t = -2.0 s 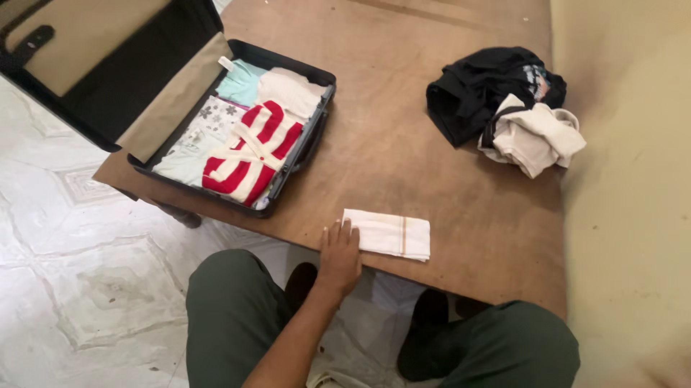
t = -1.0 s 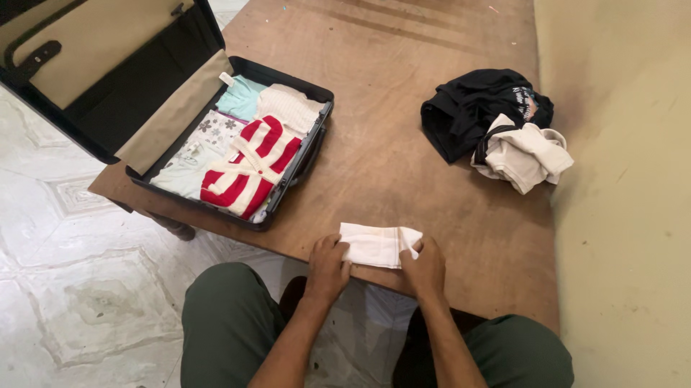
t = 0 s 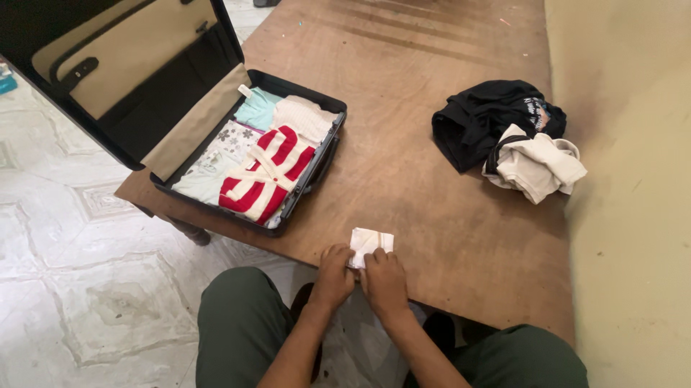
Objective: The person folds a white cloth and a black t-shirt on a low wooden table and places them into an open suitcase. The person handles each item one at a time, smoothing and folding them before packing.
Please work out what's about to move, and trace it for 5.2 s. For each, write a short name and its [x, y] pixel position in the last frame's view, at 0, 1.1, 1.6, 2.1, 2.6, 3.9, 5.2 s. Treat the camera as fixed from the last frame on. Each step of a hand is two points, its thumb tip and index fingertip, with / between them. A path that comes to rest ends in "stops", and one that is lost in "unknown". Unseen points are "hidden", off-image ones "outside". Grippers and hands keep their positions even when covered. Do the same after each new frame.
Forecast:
small white cloth with tan stripe: [371, 247] [393, 264] [393, 262] [394, 268] [381, 225] [209, 171] [209, 171]
left hand: [349, 269]/[353, 252] [369, 277]/[371, 259] [370, 280]/[378, 262] [377, 280]/[376, 263] [366, 231]/[362, 229] [231, 200]/[230, 201] [431, 275]/[424, 237]
right hand: [361, 273]/[367, 262] [404, 266]/[416, 251] [390, 275]/[399, 252] [397, 264]/[404, 247] [383, 226]/[382, 209] [247, 204]/[248, 192] [455, 257]/[490, 216]

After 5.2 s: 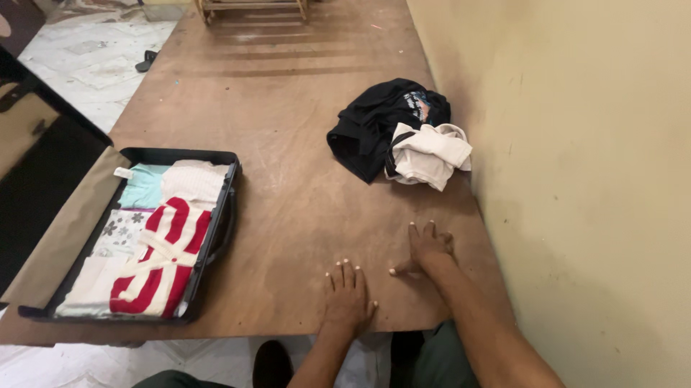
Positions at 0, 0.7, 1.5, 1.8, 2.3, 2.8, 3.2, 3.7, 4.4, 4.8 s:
cream t-shirt with black stripe: [429, 154] [429, 154] [430, 155] [426, 181] [397, 224] [394, 221] [387, 239] [354, 257] [343, 277] [335, 286]
left hand: [375, 303]/[356, 266] [395, 273]/[366, 240] [391, 264]/[365, 232] [375, 260]/[360, 238] [343, 285]/[332, 269] [347, 308]/[335, 280] [328, 308]/[321, 283] [275, 309]/[263, 298] [311, 306]/[282, 276] [296, 282]/[299, 267]
right hand: [391, 277]/[413, 221] [390, 237]/[420, 192] [385, 226]/[422, 191] [378, 264]/[396, 240] [336, 337]/[337, 318] [386, 278]/[390, 270] [343, 297]/[346, 297] [369, 275]/[366, 255] [338, 260]/[344, 251] [335, 275]/[337, 259]

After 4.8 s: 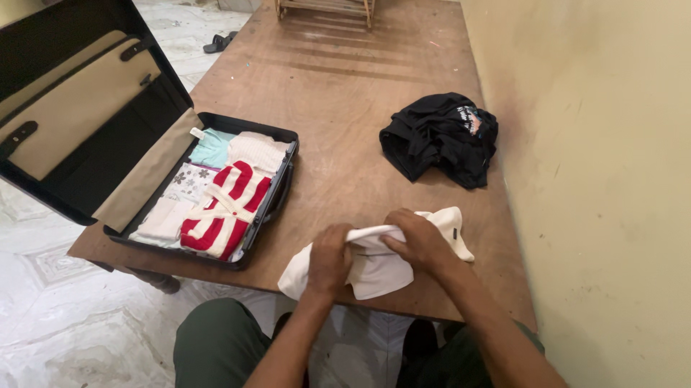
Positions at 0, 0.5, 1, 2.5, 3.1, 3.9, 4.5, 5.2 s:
cream t-shirt with black stripe: [378, 253] [383, 232] [410, 179] [399, 187] [385, 206] [400, 210] [410, 220] [403, 222]
left hand: [348, 241]/[353, 228] [304, 212]/[309, 205] [264, 140]/[271, 127] unknown
right hand: [385, 239]/[388, 227] [460, 196]/[456, 187] [562, 122]/[552, 121] [529, 121]/[540, 105] [482, 245]/[493, 232] [515, 253]/[529, 251] [481, 285]/[496, 272] [362, 259]/[364, 258]

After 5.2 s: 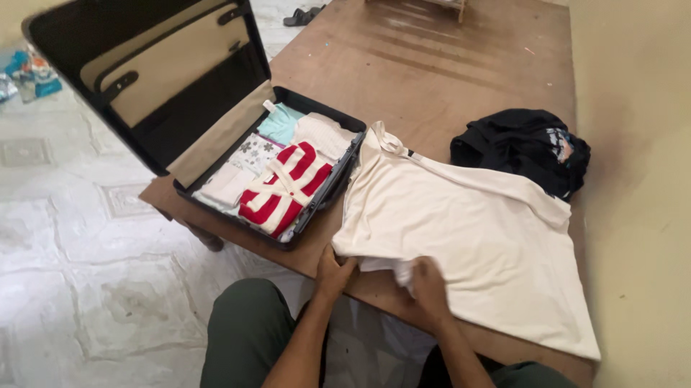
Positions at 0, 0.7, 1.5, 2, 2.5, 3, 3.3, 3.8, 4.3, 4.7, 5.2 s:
cream t-shirt with black stripe: [464, 237] [461, 237] [463, 240] [469, 240] [465, 241] [444, 234] [448, 235] [457, 244] [450, 243] [458, 234] [458, 237]
left hand: [356, 255]/[345, 250] [353, 248]/[349, 250] [354, 255]/[349, 252] [341, 268]/[341, 268] [337, 292]/[335, 284] [324, 299]/[322, 298] [319, 287]/[317, 286] [314, 289]/[310, 288] [320, 249]/[317, 241] [348, 213]/[337, 195] [355, 253]/[329, 233]
right hand: [413, 265]/[414, 265] [402, 288]/[413, 266] [377, 269]/[381, 262] [379, 300]/[381, 297] [536, 336]/[546, 331] [552, 341]/[567, 339] [571, 337]/[575, 339] [568, 349]/[579, 350] [601, 312]/[611, 324] [567, 288]/[595, 282] [559, 314]/[578, 317]

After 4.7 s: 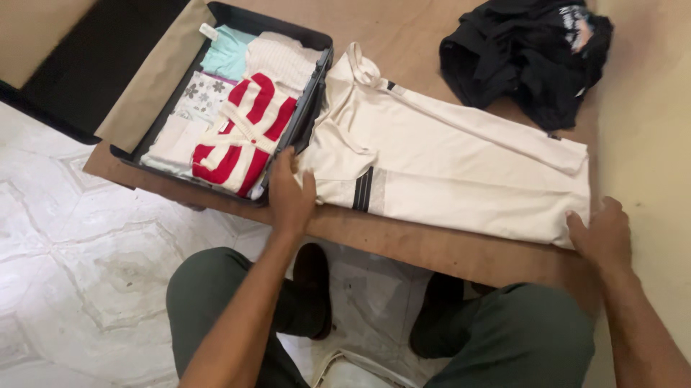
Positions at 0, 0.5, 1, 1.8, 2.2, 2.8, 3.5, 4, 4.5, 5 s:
cream t-shirt with black stripe: [443, 170] [443, 172] [450, 173] [460, 175] [463, 188] [456, 190] [446, 193] stops
left hand: [306, 167]/[289, 146] [324, 210]/[291, 192] [318, 200]/[294, 188] [284, 194]/[288, 190] [289, 218]/[292, 212] [297, 237]/[292, 215] [286, 232]/[268, 212] [261, 220]/[261, 203] [307, 218]/[303, 196] [343, 211]/[321, 181]
right hand: [570, 212]/[604, 201] [560, 239]/[581, 239] [558, 238]/[575, 231] [601, 231]/[615, 228] [581, 248]/[616, 230] [358, 199]/[360, 175] [343, 162]/[345, 141] [354, 235]/[358, 205] [373, 234]/[384, 195] [379, 233]/[396, 198]

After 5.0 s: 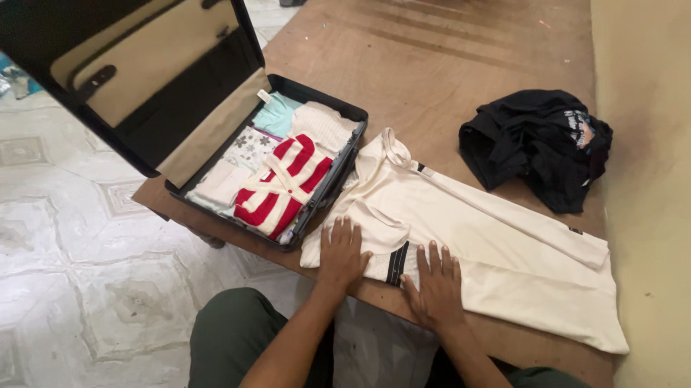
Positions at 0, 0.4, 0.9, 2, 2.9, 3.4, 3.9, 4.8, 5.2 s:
cream t-shirt with black stripe: [464, 248] [457, 241] [467, 240] [508, 258] [508, 258] [498, 259] [484, 256] [477, 256] [477, 256]
left hand: [369, 254]/[352, 224] [366, 250]/[353, 216] [372, 268]/[377, 254] [412, 276]/[412, 246] [389, 282]/[386, 242] [357, 238]/[354, 208] [359, 218]/[355, 207] [355, 248]/[349, 220] [349, 250]/[350, 224]
right hand: [403, 278]/[421, 247] [400, 281]/[421, 247] [559, 329]/[561, 312] [513, 293]/[530, 270] [528, 317]/[556, 292] [531, 318]/[557, 294] [530, 318]/[555, 293] [528, 315]/[553, 292] [531, 319]/[557, 296]

